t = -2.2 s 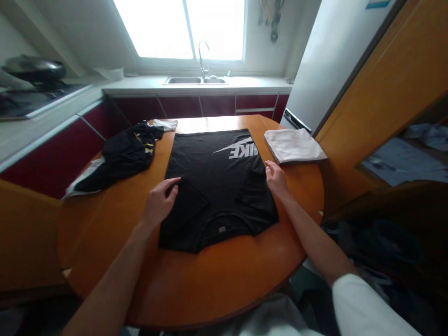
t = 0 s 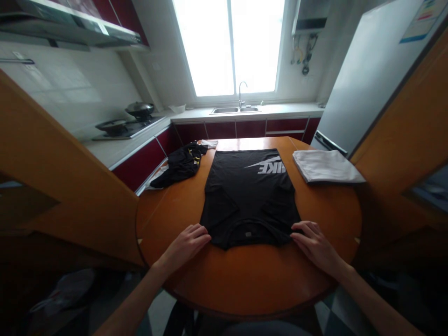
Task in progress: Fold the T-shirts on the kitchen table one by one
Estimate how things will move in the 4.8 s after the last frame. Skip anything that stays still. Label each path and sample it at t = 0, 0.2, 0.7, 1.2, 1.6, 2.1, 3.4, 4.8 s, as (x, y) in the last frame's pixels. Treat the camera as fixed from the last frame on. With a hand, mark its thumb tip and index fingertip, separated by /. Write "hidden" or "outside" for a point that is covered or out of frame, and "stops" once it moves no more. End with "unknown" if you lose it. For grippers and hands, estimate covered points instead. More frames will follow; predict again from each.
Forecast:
black Nike T-shirt: (249, 196) (248, 196) (248, 210) (249, 212) (248, 207) (248, 189) (247, 183) (247, 181)
left hand: (207, 239)/(210, 242) (205, 239)/(210, 242) (199, 259)/(203, 264) (195, 264)/(199, 264) (196, 245)/(201, 247) (212, 190)/(212, 192) (214, 180)/(213, 180) (242, 195)/(241, 184)
right hand: (296, 238)/(291, 238) (298, 239)/(292, 239) (305, 257)/(299, 260) (309, 262)/(301, 261) (305, 243)/(300, 243) (283, 191)/(281, 194) (273, 174)/(272, 176) (260, 185)/(264, 177)

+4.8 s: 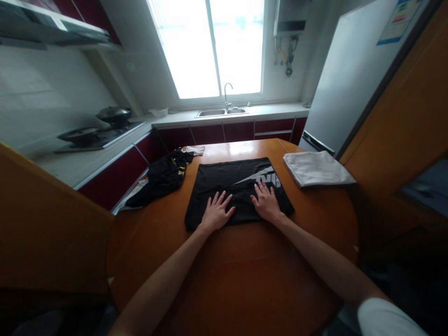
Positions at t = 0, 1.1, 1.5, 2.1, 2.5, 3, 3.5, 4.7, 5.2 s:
black Nike T-shirt: (239, 191) (239, 192) (240, 192) (239, 192) (238, 192) (239, 192) (238, 193) (238, 194) (240, 222)
left hand: (234, 208)/(232, 195) (229, 200)/(228, 191) (221, 204)/(217, 194) (222, 205)/(218, 194) (217, 197)/(213, 186) (209, 196)/(208, 189) (187, 232)/(190, 223) (187, 232)/(194, 231) (163, 279)/(174, 272)
right hand: (253, 196)/(256, 186) (262, 192)/(266, 180) (263, 197)/(266, 188) (261, 198)/(264, 189) (266, 190)/(266, 181) (269, 188)/(268, 180) (290, 205)/(285, 201) (291, 215)/(286, 215) (317, 242)/(311, 241)

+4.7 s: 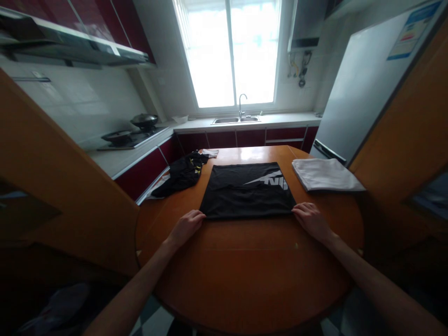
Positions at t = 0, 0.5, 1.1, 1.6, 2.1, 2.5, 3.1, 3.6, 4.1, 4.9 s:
black Nike T-shirt: (247, 191) (248, 213) (250, 228) (249, 219) (250, 220) (251, 220) (248, 219) (242, 218) (244, 217) (251, 220)
left hand: (201, 219)/(206, 220) (183, 250)/(192, 246) (185, 213)/(186, 209) (204, 198)/(204, 197) (207, 197)/(208, 194) (248, 210)/(246, 198) (248, 211)/(246, 199) (247, 210)/(245, 198) (248, 210)/(246, 198) (240, 205)/(236, 193)
right hand: (295, 213)/(291, 214) (317, 236)/(312, 235) (308, 201)/(303, 200) (284, 191)/(282, 192) (282, 190)/(283, 189) (256, 206)/(257, 195) (266, 201)/(271, 192) (251, 213)/(254, 200) (281, 204)/(288, 194) (262, 202)/(265, 193)

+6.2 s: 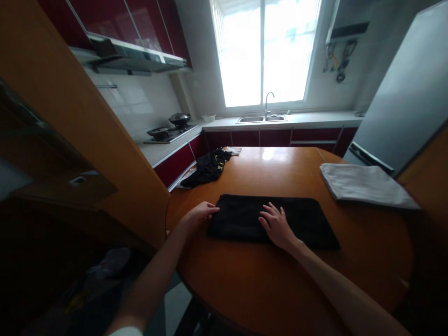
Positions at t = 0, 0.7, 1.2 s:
black Nike T-shirt: (270, 220) (280, 217) (287, 218)
left hand: (222, 211)/(218, 213) (256, 206)/(249, 201) (267, 218)/(263, 207)
right hand: (261, 218)/(259, 214) (264, 207)/(259, 205) (270, 206)/(274, 213)

